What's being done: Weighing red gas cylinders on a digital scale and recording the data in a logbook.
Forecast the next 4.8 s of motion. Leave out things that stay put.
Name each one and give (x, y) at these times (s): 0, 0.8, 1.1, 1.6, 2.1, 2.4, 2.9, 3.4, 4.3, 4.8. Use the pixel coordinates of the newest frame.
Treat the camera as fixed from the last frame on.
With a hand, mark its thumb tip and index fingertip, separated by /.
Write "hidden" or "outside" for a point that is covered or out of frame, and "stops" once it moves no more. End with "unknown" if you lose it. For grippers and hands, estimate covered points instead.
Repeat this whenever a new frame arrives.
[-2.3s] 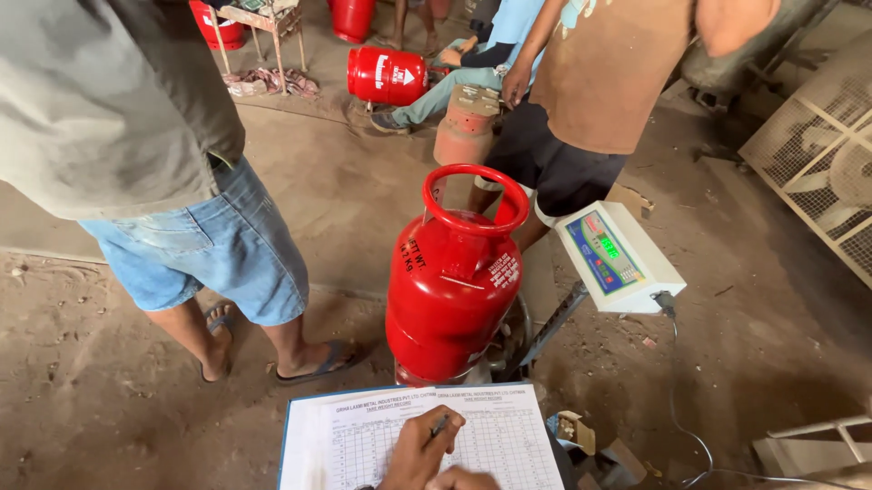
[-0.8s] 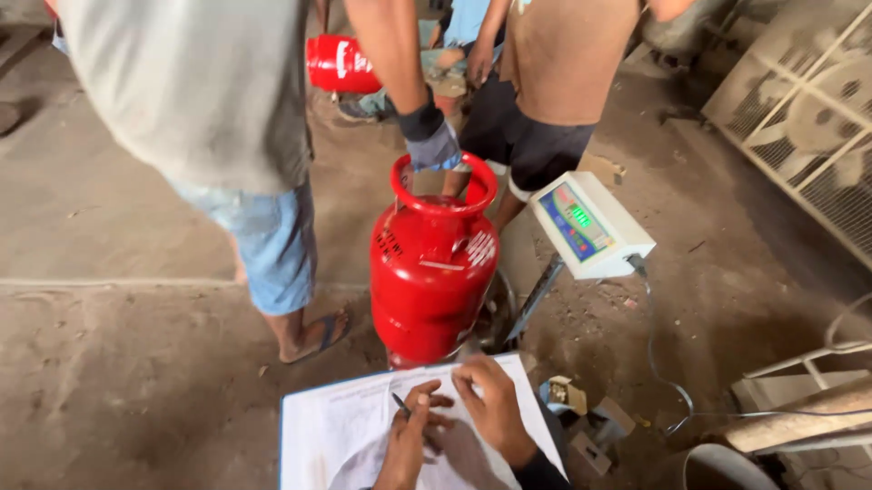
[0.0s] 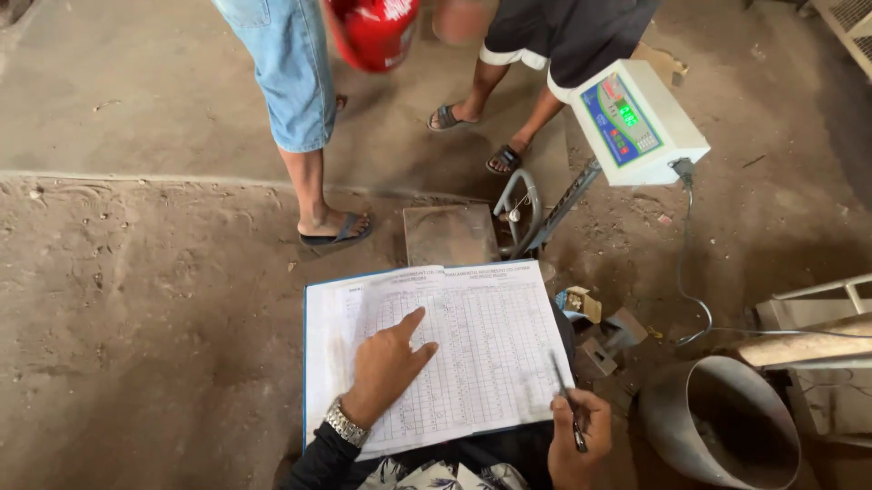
black pen: (568, 402) (441, 414) (511, 376) (498, 390) (502, 388) (505, 389) (501, 388) (438, 447) (445, 365) (408, 329)
blue-covered logbook: (433, 361) (439, 355) (437, 356) (438, 355) (439, 352) (439, 355) (438, 354) (440, 358) (449, 326) (449, 326)
left hand: (437, 345)/(421, 311) (392, 325)/(386, 308) (361, 335)/(357, 312) (363, 338)/(347, 314) (363, 338)/(351, 318) (362, 338)/(350, 320) (363, 337)/(348, 317) (388, 328)/(364, 293) (449, 322)/(468, 323) (426, 319)/(435, 316)
right hand: (559, 398)/(571, 387) (428, 439)/(428, 405) (501, 370)/(492, 354) (480, 373)/(483, 379) (484, 372)/(486, 381) (486, 370)/(487, 379) (484, 373)/(486, 382) (401, 436)/(397, 407) (457, 344)/(457, 324) (442, 362)/(436, 352)

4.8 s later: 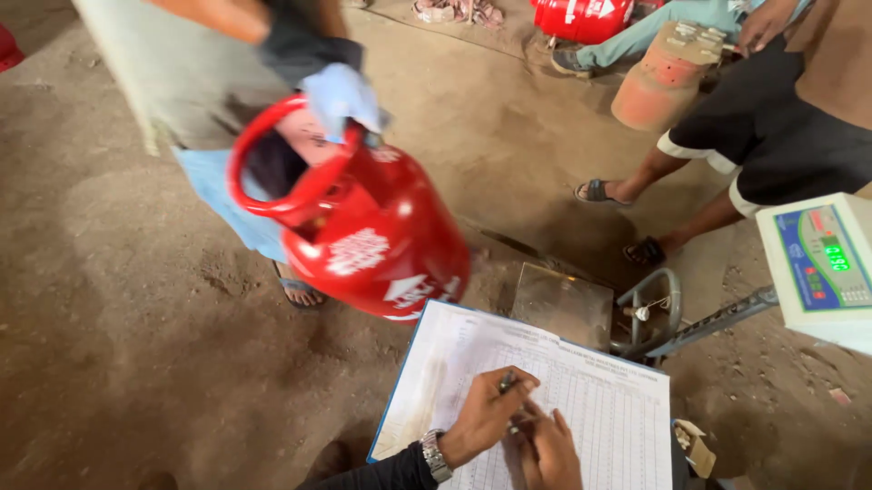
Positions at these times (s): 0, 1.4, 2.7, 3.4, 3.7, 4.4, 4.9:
black pen: (508, 388) hidden hidden (527, 391) (555, 402) (545, 363) (562, 446)
small white chalk piece: hidden hidden hidden hidden (678, 261) (601, 331) hidden
red gas cylinder: (365, 218) (622, 273) (600, 253) stops
left hand: (531, 387)/(540, 388) (661, 235)/(662, 217) (606, 232)/(620, 221) (550, 394)/(546, 400) (576, 401)/(570, 409) (563, 366)/(576, 375) (515, 395)/(530, 400)
right hand: (522, 436)/(520, 423) (477, 439)/(478, 437) (488, 426)/(478, 416) (617, 397)/(605, 381) (679, 267)/(683, 263) (599, 336)/(602, 330) (544, 449)/(553, 443)

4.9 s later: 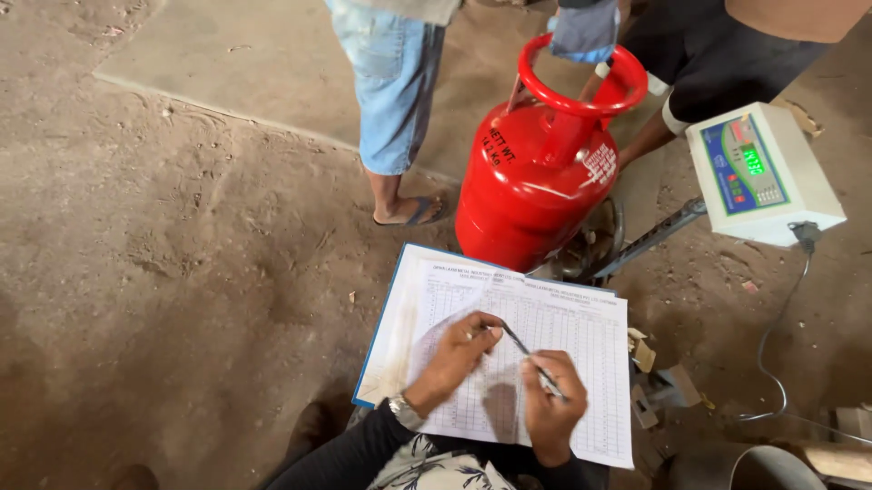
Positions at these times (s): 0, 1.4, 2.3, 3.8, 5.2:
black pen: (535, 362) (511, 460) (513, 458) (526, 334) (499, 300)
blue-covered logbook: (497, 354) (518, 346) (522, 342) stops
left hand: (487, 325)/(502, 327) (452, 386)/(449, 321) (455, 386)/(450, 321) (527, 307)/(535, 312) (519, 299)/(509, 315)
right hand: (519, 367)/(527, 360) (477, 436)/(481, 435) (484, 431)/(488, 433) (526, 334)/(531, 316) unknown

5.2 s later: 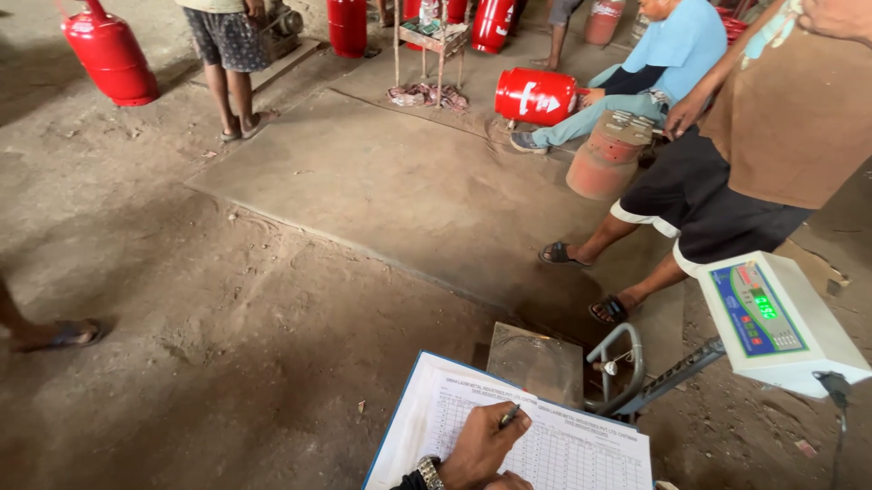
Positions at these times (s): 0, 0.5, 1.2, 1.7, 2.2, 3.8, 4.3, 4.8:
black pen: (508, 416) (518, 417) (493, 409) hidden hidden hidden hidden (532, 462)
red gas cylinder: hidden (28, 342) (28, 342) (523, 306) (574, 311) (599, 326) (604, 317) (604, 317)
left hand: (528, 417)/(519, 434) (537, 416)/(518, 440) (517, 409)/(522, 419) (473, 272)/(472, 244) (548, 294)/(546, 272) (626, 286)/(616, 269) (580, 268)/(584, 278) (547, 472)/(548, 479)

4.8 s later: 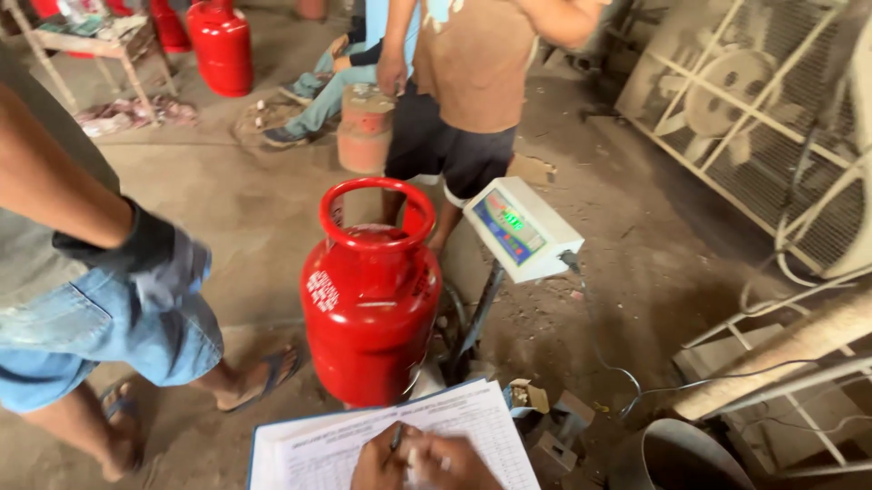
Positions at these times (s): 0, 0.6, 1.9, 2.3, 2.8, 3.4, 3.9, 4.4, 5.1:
black pen: (396, 438) (417, 438) outside outside outside outside outside outside outside
blue-covered logbook: (392, 442) (392, 442) (387, 488) (392, 470) (395, 470) (399, 475) (399, 475) (401, 473) outside
left hand: (412, 437)/(416, 442) (428, 433)/(422, 438) (371, 442)/(364, 434) outside/(370, 450) outside/(375, 452) outside/(377, 452) outside/(375, 455) outside/(379, 455) (395, 478)/(409, 471)
right hand: (427, 439)/(410, 427) (415, 272)/(416, 268) outside outside outside outside outside outside outside/(389, 489)

